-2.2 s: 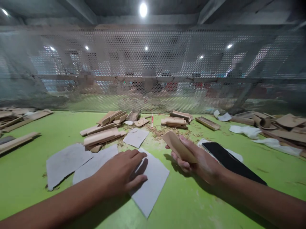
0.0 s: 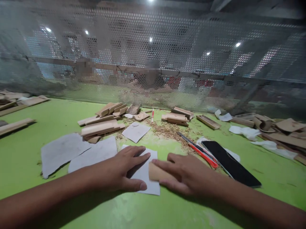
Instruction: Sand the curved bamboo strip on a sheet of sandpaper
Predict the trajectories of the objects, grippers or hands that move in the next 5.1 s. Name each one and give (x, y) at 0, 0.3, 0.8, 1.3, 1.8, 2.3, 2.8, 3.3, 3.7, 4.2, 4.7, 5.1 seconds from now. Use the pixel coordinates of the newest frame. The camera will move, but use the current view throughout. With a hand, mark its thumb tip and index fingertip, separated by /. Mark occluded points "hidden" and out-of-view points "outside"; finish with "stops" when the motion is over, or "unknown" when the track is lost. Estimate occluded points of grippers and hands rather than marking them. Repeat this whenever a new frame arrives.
curved bamboo strip: (160, 173) (160, 167) (156, 169) (155, 154) (156, 171) (171, 162) (169, 161) (163, 163) (161, 175) (163, 177) (179, 161) (181, 164)
left hand: (144, 188)/(149, 154) (145, 188)/(150, 154) (144, 188)/(150, 154) (144, 189)/(149, 156) (145, 189)/(149, 154) (145, 189)/(150, 154) (145, 189)/(150, 153) (149, 191)/(149, 155) (148, 194)/(149, 156) (147, 197)/(150, 157) (129, 196)/(141, 147) (124, 185)/(137, 153)
right hand: (162, 174)/(153, 157) (163, 173)/(154, 156) (163, 170)/(156, 154) (161, 166)/(155, 152) (170, 172)/(156, 162) (171, 148)/(163, 182) (171, 154)/(157, 168) (162, 171)/(153, 154) (162, 171)/(153, 154) (163, 174)/(154, 156) (174, 163)/(171, 146) (175, 168)/(171, 150)

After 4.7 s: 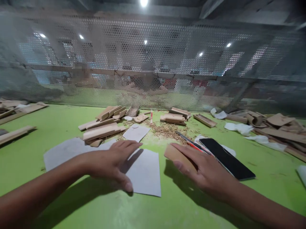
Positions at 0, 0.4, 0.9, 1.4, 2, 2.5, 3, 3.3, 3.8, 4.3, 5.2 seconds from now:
curved bamboo strip: (180, 159) (181, 162) (187, 157) (186, 158) (186, 158) (188, 153) (189, 164) (184, 165) (160, 163) (164, 161) (164, 170)
pale gray sandpaper sheet: (141, 170) (140, 170) (146, 141) (141, 144) (141, 141) (142, 180) (149, 177) (153, 176) (151, 178) stops
left hand: (134, 194)/(143, 148) (130, 185)/(140, 154) (139, 141)/(139, 127) (138, 140)/(143, 131) (139, 142)/(142, 135) (147, 157)/(148, 157) unknown
right hand: (176, 161)/(172, 145) (176, 166)/(172, 150) (181, 160)/(174, 145) (180, 161)/(174, 147) (181, 161)/(175, 147) (181, 153)/(176, 142) (184, 150)/(172, 171) (181, 155)/(168, 171) (164, 169)/(157, 153) (163, 168)/(169, 162) (164, 172)/(169, 167)

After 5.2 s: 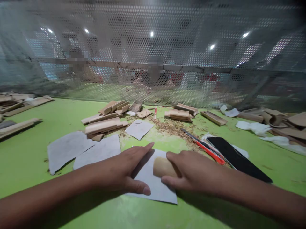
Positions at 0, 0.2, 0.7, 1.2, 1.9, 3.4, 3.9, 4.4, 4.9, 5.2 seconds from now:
curved bamboo strip: (166, 168) (167, 175) (188, 179) (180, 156) (180, 164) (179, 167) (178, 168) (177, 153) (181, 149) (180, 157)
left hand: (149, 195)/(153, 145) (150, 194)/(152, 145) (149, 194)/(151, 145) (149, 193)/(152, 145) (149, 193)/(152, 145) (152, 196)/(156, 153) stops
right hand: (166, 170)/(172, 165) (166, 175)/(172, 170) (168, 166)/(177, 186) (174, 168)/(172, 167) (178, 175)/(193, 184) (181, 179)/(193, 185) (179, 182)/(167, 176) (175, 167)/(182, 173) (177, 164)/(188, 171) (177, 169)/(181, 172)

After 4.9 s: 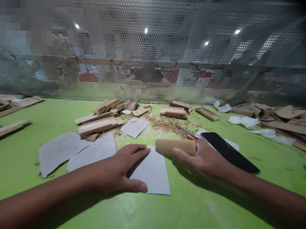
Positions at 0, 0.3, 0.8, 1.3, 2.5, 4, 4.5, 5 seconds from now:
curved bamboo strip: (175, 147) (174, 155) (174, 153) (173, 174) (181, 148) (171, 157) (173, 172) (173, 157)
pale gray sandpaper sheet: (148, 170) (148, 171) (148, 171) (147, 171) (148, 171) (149, 170) (143, 175) (143, 175)
left hand: (147, 194)/(151, 151) (147, 193)/(151, 151) (147, 193)/(149, 151) (147, 193)/(149, 151) (146, 194)/(149, 150) (146, 193)/(149, 149) (143, 200)/(152, 154) (144, 203)/(153, 154)
right hand: (172, 162)/(182, 169) (171, 167)/(175, 170) (171, 161)/(174, 173) (174, 181)/(169, 184) (180, 141)/(173, 148) (172, 164)/(160, 149) (174, 175)/(164, 167) (175, 174)/(166, 168)

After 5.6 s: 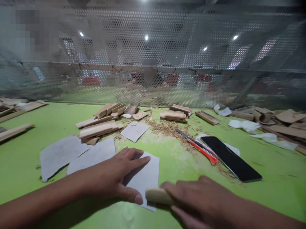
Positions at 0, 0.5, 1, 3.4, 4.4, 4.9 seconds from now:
curved bamboo strip: (163, 197) (160, 190) (156, 196) hidden (165, 160) (166, 156)
pale gray sandpaper sheet: (142, 177) (143, 177) (142, 178) (142, 176) (147, 175) (147, 173)
left hand: (142, 206)/(151, 157) (143, 205)/(152, 157) (143, 206)/(152, 158) (143, 161)/(142, 163) (150, 192)/(152, 153) (149, 192)/(152, 154)
right hand: (175, 191)/(164, 189) (174, 186)/(161, 179) (170, 185)/(156, 178) unknown

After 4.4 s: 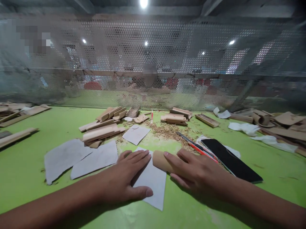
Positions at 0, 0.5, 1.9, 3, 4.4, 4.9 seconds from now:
curved bamboo strip: (166, 163) (167, 159) (184, 172) (185, 171) (179, 172) (178, 173)
right hand: (174, 175)/(164, 159) (174, 177)/(163, 159) (186, 169)/(166, 165) (188, 156)/(195, 200) (183, 194)/(170, 186) (181, 193)/(169, 186)

